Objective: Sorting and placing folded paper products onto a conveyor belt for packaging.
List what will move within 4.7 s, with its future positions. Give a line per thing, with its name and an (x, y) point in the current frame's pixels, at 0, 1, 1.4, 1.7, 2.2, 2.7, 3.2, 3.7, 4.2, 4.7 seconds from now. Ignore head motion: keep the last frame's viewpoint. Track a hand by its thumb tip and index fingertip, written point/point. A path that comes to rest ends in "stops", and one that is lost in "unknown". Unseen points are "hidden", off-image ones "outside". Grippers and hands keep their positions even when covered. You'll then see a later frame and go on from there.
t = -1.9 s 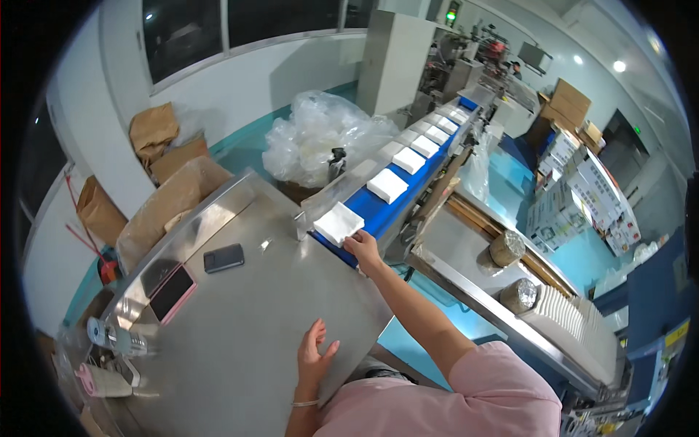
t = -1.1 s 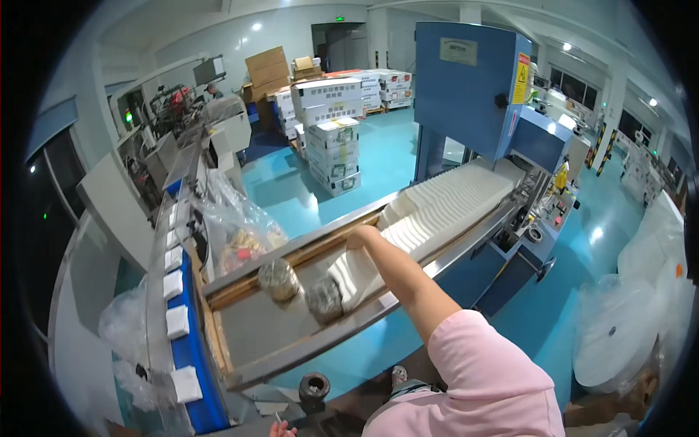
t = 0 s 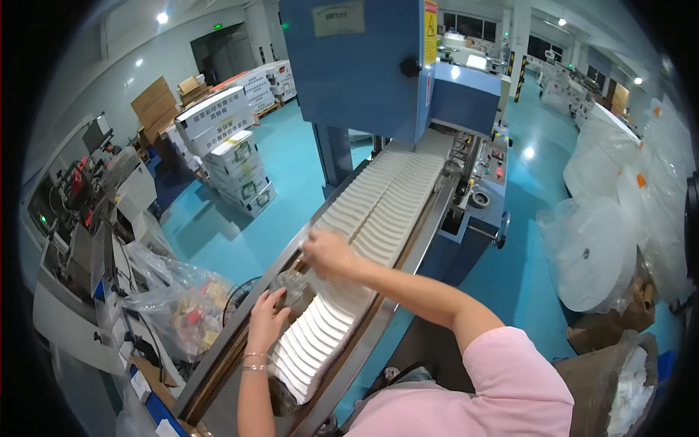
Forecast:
long row of folded white napkins: (339, 306) (339, 306) (358, 279) (361, 277) (359, 277) (358, 279) (352, 282) (347, 283) (347, 289) (289, 396)
tape-wrapped cylindrical weight: (289, 291) (319, 256) stops
tape-wrapped cylindrical weight: (280, 395) (278, 403) hidden hidden hidden hidden hidden (280, 415) stops
left hand: (290, 314)/(284, 292) (292, 402)/(287, 394) (297, 404)/(290, 362) (296, 405)/(295, 359) (295, 405)/(295, 360) (296, 405)/(297, 358) (293, 387)/(310, 360) (294, 388)/(308, 362) (302, 372)/(318, 369) outside
right hand: (310, 261)/(311, 251) (425, 196)/(429, 190) (422, 199)/(428, 193) (421, 200)/(427, 194) (421, 201)/(428, 196) (418, 200)/(425, 199) (386, 224)/(390, 188) (394, 226)/(386, 189) (392, 220)/(380, 185) (292, 255)/(257, 203)

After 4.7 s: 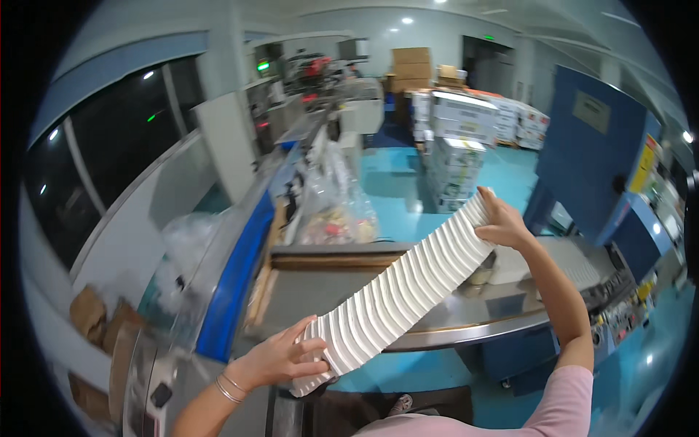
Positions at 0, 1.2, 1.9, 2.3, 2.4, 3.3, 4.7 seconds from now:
long row of folded white napkins: (400, 295) outside outside outside outside outside outside
left hand: (313, 366)/(326, 369) outside (221, 414)/(204, 413) (220, 417)/(189, 409) (221, 417)/(190, 408) unknown

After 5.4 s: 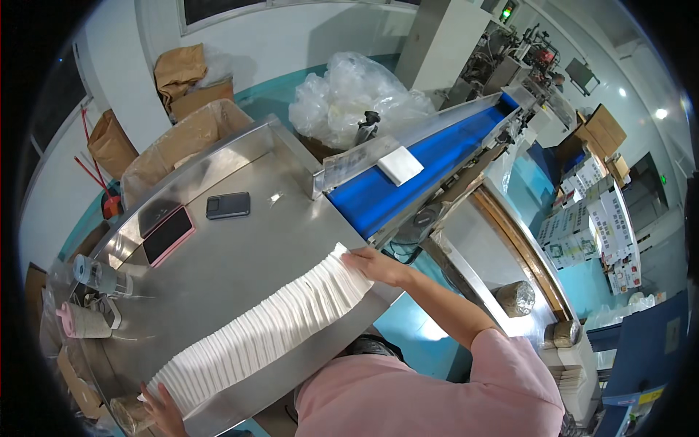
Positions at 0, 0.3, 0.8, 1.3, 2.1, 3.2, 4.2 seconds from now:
small white napkin stack: hidden (357, 245) (347, 237) (357, 229) (353, 251) (354, 193) (354, 193)
right hand: (345, 262)/(341, 255) (360, 250)/(353, 244) (366, 241)/(350, 215) (359, 258)/(367, 243) (359, 266)/(359, 237) (351, 249)/(350, 249) (375, 226)/(367, 226)

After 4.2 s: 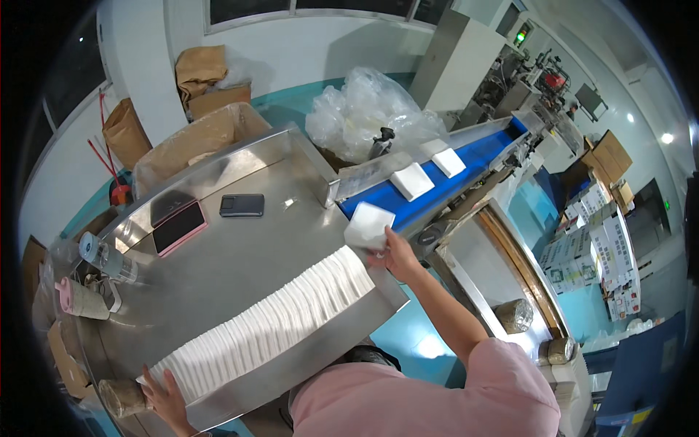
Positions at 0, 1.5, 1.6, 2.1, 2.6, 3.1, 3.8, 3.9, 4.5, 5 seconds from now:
long row of folded white napkins: (264, 328) (268, 328) (268, 326) (271, 327) (275, 320) (280, 320) (283, 320) (280, 321) (284, 318) (286, 317)
left hand: (167, 369)/(146, 361) (188, 358)/(158, 346) (190, 358)/(158, 346) (199, 356)/(164, 344) (208, 356)/(173, 339) (221, 361)/(181, 341) (225, 364)/(187, 343) (227, 362)/(190, 339) (237, 368)/(197, 342) (244, 371)/(203, 345)
right hand: (388, 236)/(380, 235) (361, 257)/(359, 251) (379, 239)/(371, 239) (366, 254)/(363, 252) (363, 256)/(357, 255) (361, 262)/(360, 258) (365, 259)/(359, 256) (386, 246)/(380, 241) (386, 233)/(378, 234) (379, 239)/(372, 239)

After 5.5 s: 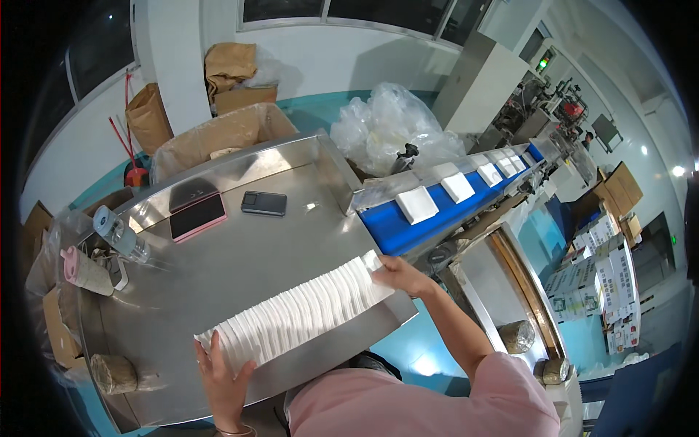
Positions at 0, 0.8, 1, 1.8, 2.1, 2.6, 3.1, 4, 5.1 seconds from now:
long row of folded white napkins: (297, 314) (299, 310) (301, 309) (304, 310) (306, 307) (308, 307) (308, 307) (315, 306) (316, 305)
right hand: (378, 270)/(373, 265) (373, 273)/(372, 274) (376, 271)/(372, 268) (392, 246)/(391, 244) (374, 266)/(373, 271) (369, 270)/(369, 261) (371, 267)/(369, 260) (393, 247)/(388, 246) (385, 254)/(379, 250)

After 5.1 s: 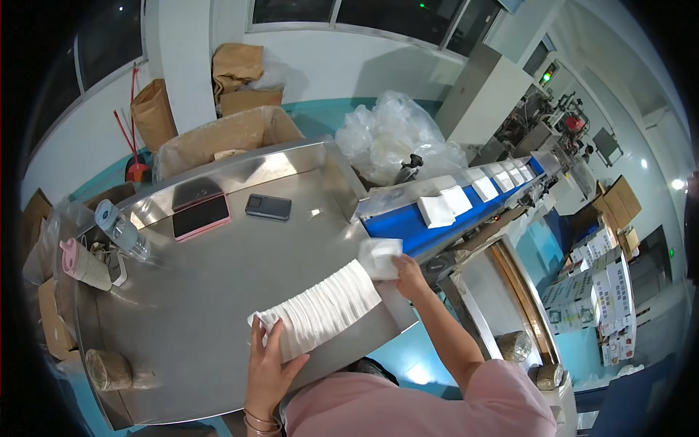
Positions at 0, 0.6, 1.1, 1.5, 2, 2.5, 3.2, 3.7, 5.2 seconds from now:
long row of folded white napkins: (319, 310) (324, 309) (312, 309) (318, 305) (320, 303) (324, 302) (328, 300) (333, 299) (345, 295)
left hand: (306, 359)/(281, 323) (316, 357)/(287, 316) (351, 338)/(355, 291) (353, 329)/(360, 284) (357, 325)/(357, 276) (359, 324)/(355, 278) (363, 321)/(361, 278) (365, 322)/(360, 279) (372, 321)/(366, 279)
right hand: (387, 262)/(380, 258) (388, 258)/(382, 257) (357, 288)/(355, 289) (361, 285)/(357, 275) (361, 285)/(360, 288) (373, 278)/(367, 272) (366, 282)/(366, 281) (377, 274)/(375, 268) (372, 283)/(367, 278)

